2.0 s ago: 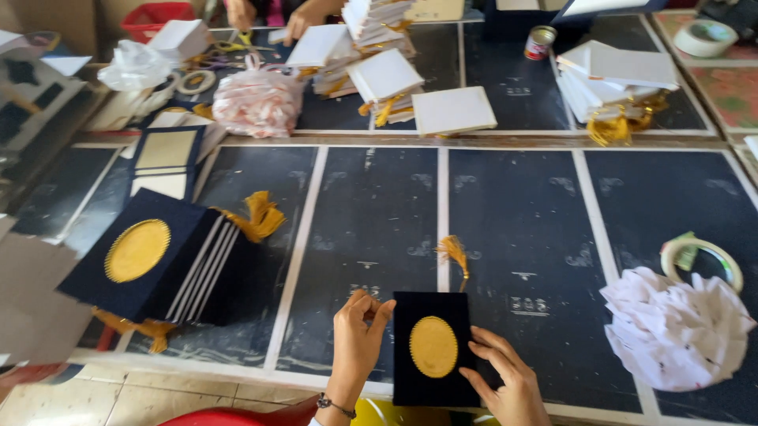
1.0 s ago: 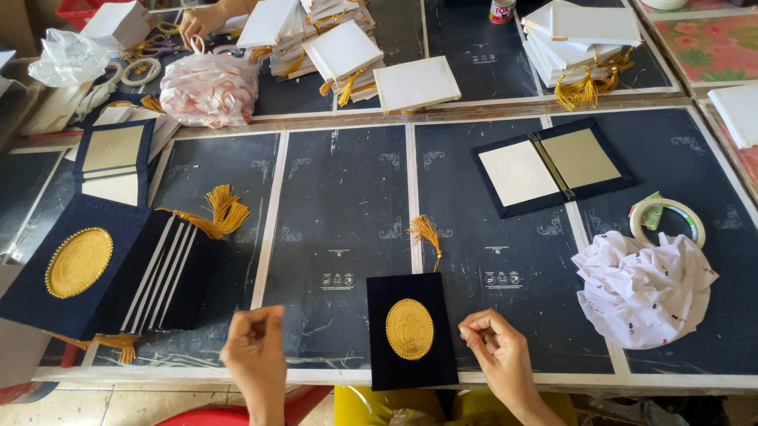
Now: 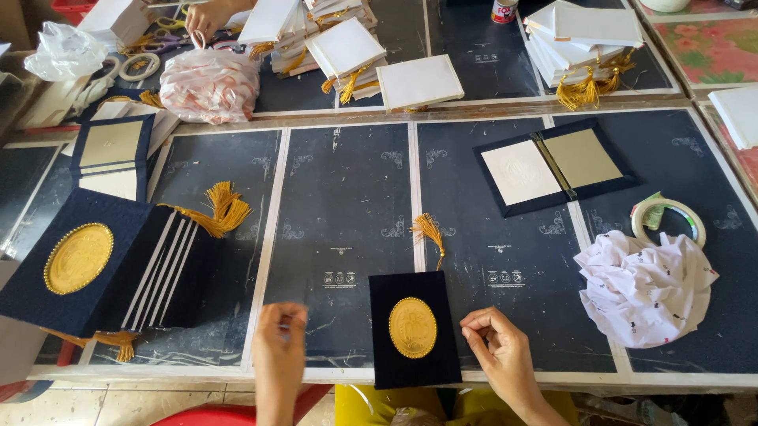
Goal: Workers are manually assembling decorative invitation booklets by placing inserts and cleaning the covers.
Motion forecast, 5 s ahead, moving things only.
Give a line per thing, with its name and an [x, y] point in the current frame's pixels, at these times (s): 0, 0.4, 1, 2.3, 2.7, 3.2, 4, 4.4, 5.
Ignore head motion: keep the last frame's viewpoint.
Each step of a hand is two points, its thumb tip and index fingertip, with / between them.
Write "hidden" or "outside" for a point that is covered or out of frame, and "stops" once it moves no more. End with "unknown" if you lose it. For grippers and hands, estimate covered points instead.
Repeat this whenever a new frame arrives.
navy booklet with gold oval and tassel: [415, 329] [419, 325] [452, 323] stops
left hand: [306, 315]/[303, 309] [390, 336]/[396, 306] [506, 355]/[466, 283] [412, 309]/[400, 308] [517, 391]/[463, 311] [520, 359]/[469, 285] [408, 314]/[389, 274] [422, 322]/[424, 300] [527, 365]/[479, 288]
right hand: [466, 331]/[466, 334] [465, 328]/[457, 322] [507, 332]/[526, 295] [495, 324]/[503, 287] [520, 322]/[509, 333] [505, 324]/[521, 336] [505, 323]/[519, 334] [503, 322]/[516, 333] [504, 321]/[522, 335]

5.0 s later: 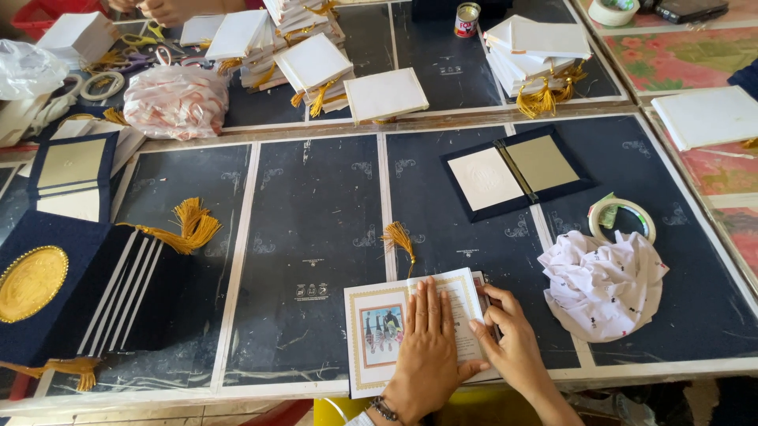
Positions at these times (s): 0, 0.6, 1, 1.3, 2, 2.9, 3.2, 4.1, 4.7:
left hand: [495, 366]/[447, 292] [385, 334]/[363, 283] [376, 327]/[359, 290] [409, 357]/[406, 311] [492, 404]/[449, 318] [376, 320]/[367, 303] [459, 384]/[424, 310] [444, 381]/[444, 359] [334, 353]/[339, 336]
right hand: [473, 323]/[491, 336] [473, 323]/[490, 336] [473, 323]/[492, 337] [472, 321]/[490, 337] [474, 322]/[490, 334] [474, 322]/[490, 335] [475, 321]/[482, 322] [488, 310]/[484, 305] [505, 334]/[485, 321]

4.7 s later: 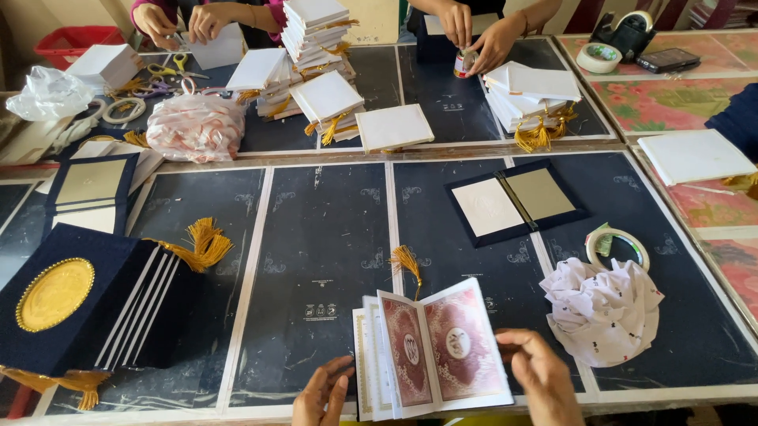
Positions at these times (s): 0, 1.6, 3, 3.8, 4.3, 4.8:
navy booklet with gold oval and tassel: [431, 353] hidden outside outside [121, 273] [121, 273]
white patterned cloth: [602, 310] [633, 317] [547, 319] [547, 319] [557, 315] [641, 303]
right hand: [513, 354]/[492, 343] [674, 316]/[685, 299] [457, 355]/[452, 353] [454, 355]/[450, 355] [499, 335]/[497, 305] [667, 300]/[663, 286]

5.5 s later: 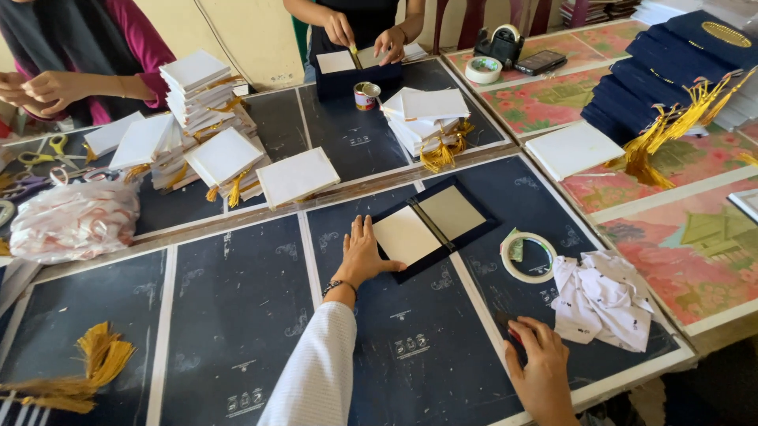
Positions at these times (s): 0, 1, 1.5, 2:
open navy booklet cover: [431, 227] [358, 286] [343, 382] [366, 396]
red utility knife: [512, 333] [510, 337] [510, 347] [507, 356]
left hand: [406, 271]/[368, 218] [330, 331]/[318, 310] [269, 392]/[253, 364] [304, 408]/[286, 367]

